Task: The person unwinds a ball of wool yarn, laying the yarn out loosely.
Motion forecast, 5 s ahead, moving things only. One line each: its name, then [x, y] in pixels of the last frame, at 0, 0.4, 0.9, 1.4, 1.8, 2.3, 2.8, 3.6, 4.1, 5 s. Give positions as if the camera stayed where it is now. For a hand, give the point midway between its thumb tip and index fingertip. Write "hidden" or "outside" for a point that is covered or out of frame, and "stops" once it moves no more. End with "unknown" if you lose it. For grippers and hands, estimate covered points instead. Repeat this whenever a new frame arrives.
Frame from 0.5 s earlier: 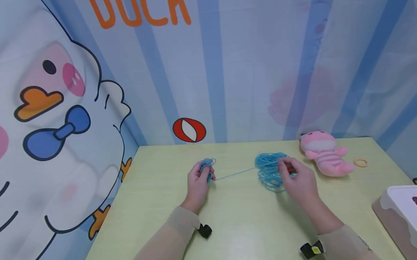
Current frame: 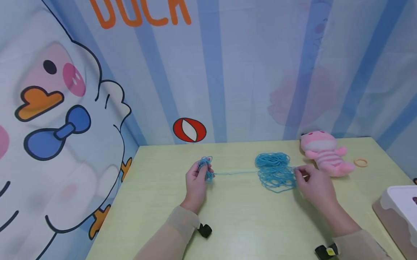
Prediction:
right hand: [288, 167] [285, 167] [224, 180] [224, 179] [217, 184] [228, 177] [262, 165] [289, 168] [243, 173] [251, 166]

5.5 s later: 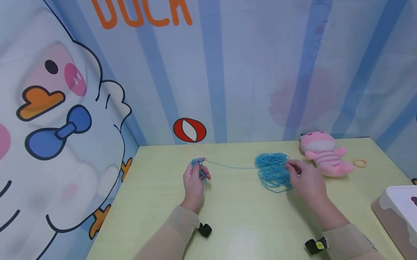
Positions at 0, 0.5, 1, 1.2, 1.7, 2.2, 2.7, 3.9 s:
blue wool yarn: [200, 168] [202, 168] [204, 169] [206, 170] [206, 170] [212, 169] stops
left hand: [202, 158] [205, 158] [208, 159] [209, 159] [210, 160] [212, 159] [208, 160] [207, 160]
right hand: [279, 162] [285, 169] [235, 166] [220, 166] [226, 162] [249, 156] [268, 158] [248, 172]

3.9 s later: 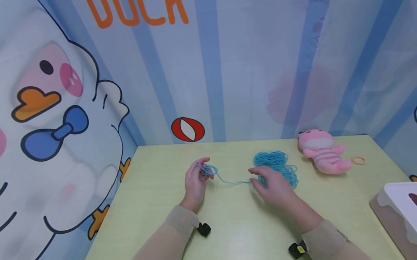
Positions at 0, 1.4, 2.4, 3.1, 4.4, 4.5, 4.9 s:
blue wool yarn: [208, 170] [217, 168] [214, 170] [214, 170] [222, 167] stops
left hand: [205, 159] [211, 161] stops
right hand: [247, 171] [246, 161] [288, 161] [255, 168] [248, 165] [253, 164] [274, 160]

